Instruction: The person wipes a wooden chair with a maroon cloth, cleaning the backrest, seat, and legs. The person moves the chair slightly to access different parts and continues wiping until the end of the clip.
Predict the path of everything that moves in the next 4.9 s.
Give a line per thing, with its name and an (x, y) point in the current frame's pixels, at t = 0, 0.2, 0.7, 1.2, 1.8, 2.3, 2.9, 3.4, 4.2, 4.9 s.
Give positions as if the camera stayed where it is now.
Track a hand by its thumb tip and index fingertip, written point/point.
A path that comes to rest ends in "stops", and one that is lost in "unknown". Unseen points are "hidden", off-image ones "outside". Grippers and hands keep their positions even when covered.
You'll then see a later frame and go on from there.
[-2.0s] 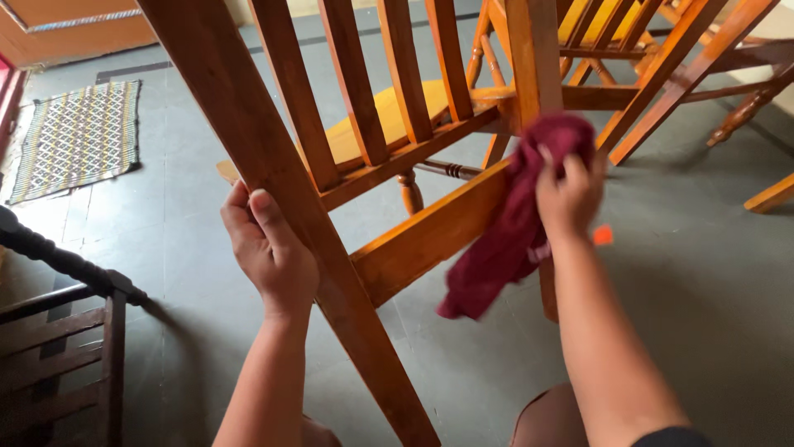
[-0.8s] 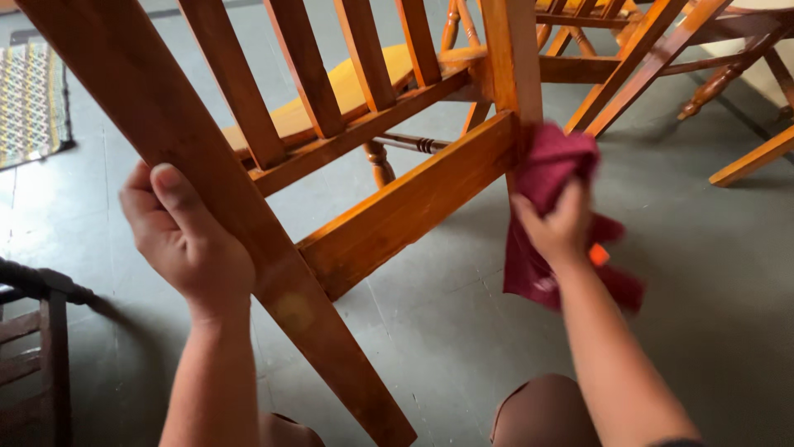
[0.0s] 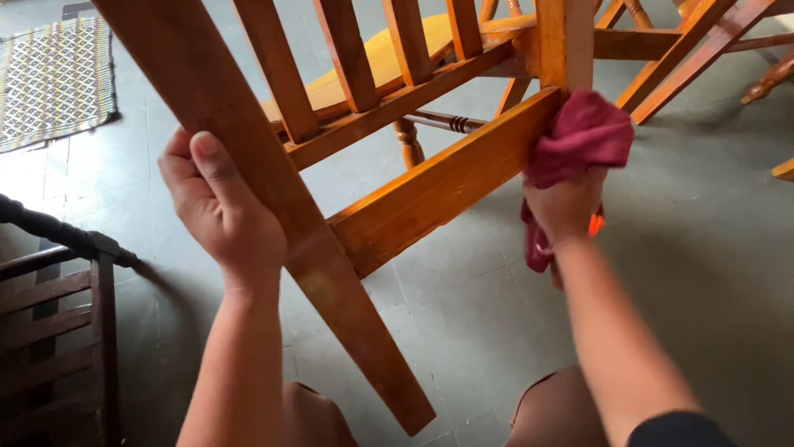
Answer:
maroon cloth: (577, 149) (569, 243) (414, 354) (406, 315) (448, 372) (436, 207) (445, 138) (513, 122) hidden hidden
wooden chair with yellow seat: (378, 93) (381, 101) (398, 115) (390, 102) (385, 82) (383, 76) (384, 48) outside hidden hidden
left hand: (207, 146)/(215, 129) (208, 155)/(212, 137) (230, 147)/(227, 124) (222, 148)/(219, 120) (220, 135)/(215, 111) (212, 125)/(213, 107) (221, 108)/(209, 95) (262, 157)/(217, 136) unknown
right hand: (526, 180)/(561, 144) (530, 259)/(541, 243) (388, 351)/(368, 299) (376, 365)/(373, 301) (443, 425)/(432, 360) (470, 202)/(455, 178) (438, 169)/(441, 128) (522, 128)/(526, 120) unknown

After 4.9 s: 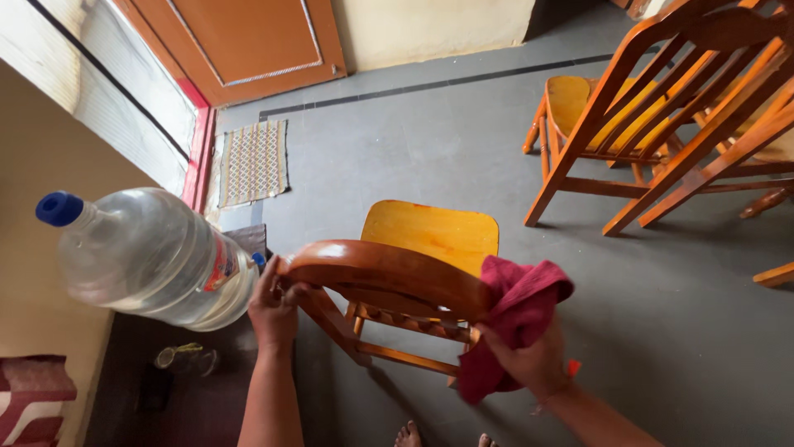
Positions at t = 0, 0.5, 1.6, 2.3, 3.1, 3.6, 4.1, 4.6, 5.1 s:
maroon cloth: (515, 317) (464, 361) (612, 376) outside outside outside (784, 147) (791, 84) outside
wooden chair with yellow seat: (416, 279) (387, 307) (363, 284) (363, 284) (363, 284) (363, 284) hidden hidden hidden
wooden chair with chipped yellow seat: (633, 118) (633, 118) (633, 118) (633, 118) (633, 118) (653, 115) (644, 131) (651, 116) (656, 76)
left hand: (304, 284)/(277, 259) (282, 317)/(268, 264) (523, 407)/(490, 305) (640, 264)/(600, 247) (721, 59)/(699, 29) (673, 77)/(633, 75) (668, 93)/(621, 103) (656, 53)/(617, 62) outside
right hand: (480, 330)/(507, 299) (436, 384)/(448, 354) (664, 348)/(631, 344) outside outside outside outside outside outside

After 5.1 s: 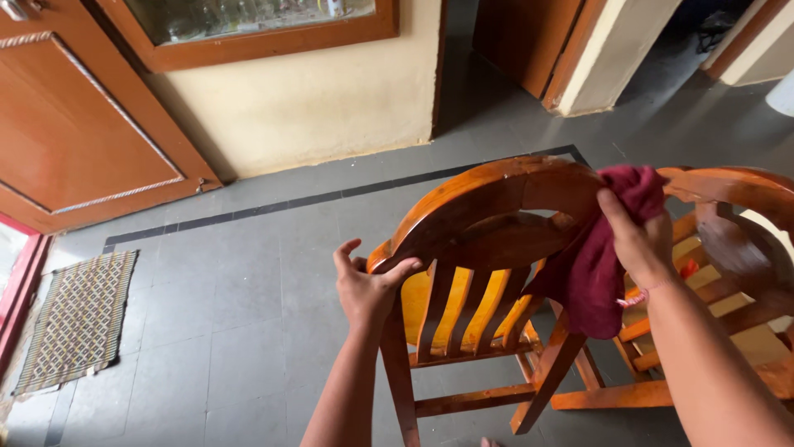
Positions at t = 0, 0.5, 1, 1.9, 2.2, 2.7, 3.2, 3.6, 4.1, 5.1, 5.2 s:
maroon cloth: (602, 255) (419, 187) (385, 212) (574, 234) (594, 256) (608, 242) (412, 217) (593, 256) (473, 164) (515, 334) (492, 312)
wooden chair with chipped yellow seat: (478, 298) (483, 278) (482, 283) (460, 289) (466, 290) (465, 293) (468, 296) (467, 280) (488, 284) (465, 267) (467, 255)
left hand: (418, 263)/(356, 246) (379, 233)/(334, 221) (378, 236)/(330, 223) (402, 226)/(330, 224) (402, 227)/(334, 224) (403, 228)/(338, 225) (377, 227)/(336, 220) (390, 211)/(335, 213) (398, 254)/(384, 245) (387, 220)/(371, 213) (388, 203)/(368, 199)
right hand: (603, 199)/(607, 195) (350, 245)/(382, 216) (366, 268)/(380, 234) (585, 169)/(598, 189) (606, 208)/(616, 215) (602, 185)/(612, 193) (443, 240)/(450, 228) (584, 243)/(591, 237) (412, 171)/(422, 159) (551, 300)/(538, 303) (560, 274)/(550, 274)

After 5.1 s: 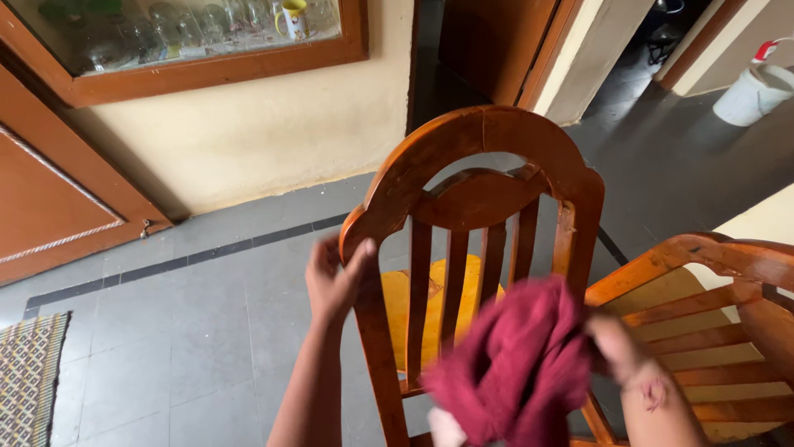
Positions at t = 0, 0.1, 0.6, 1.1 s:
maroon cloth: (519, 360) (495, 340) (547, 199) (528, 204)
left hand: (374, 252)/(354, 244) (374, 234)/(350, 229) (374, 226)/(351, 225) (374, 226)/(350, 225)
right hand: (552, 321)/(538, 323) (562, 294)/(550, 294) (483, 212)/(494, 198) (505, 229)/(503, 209)

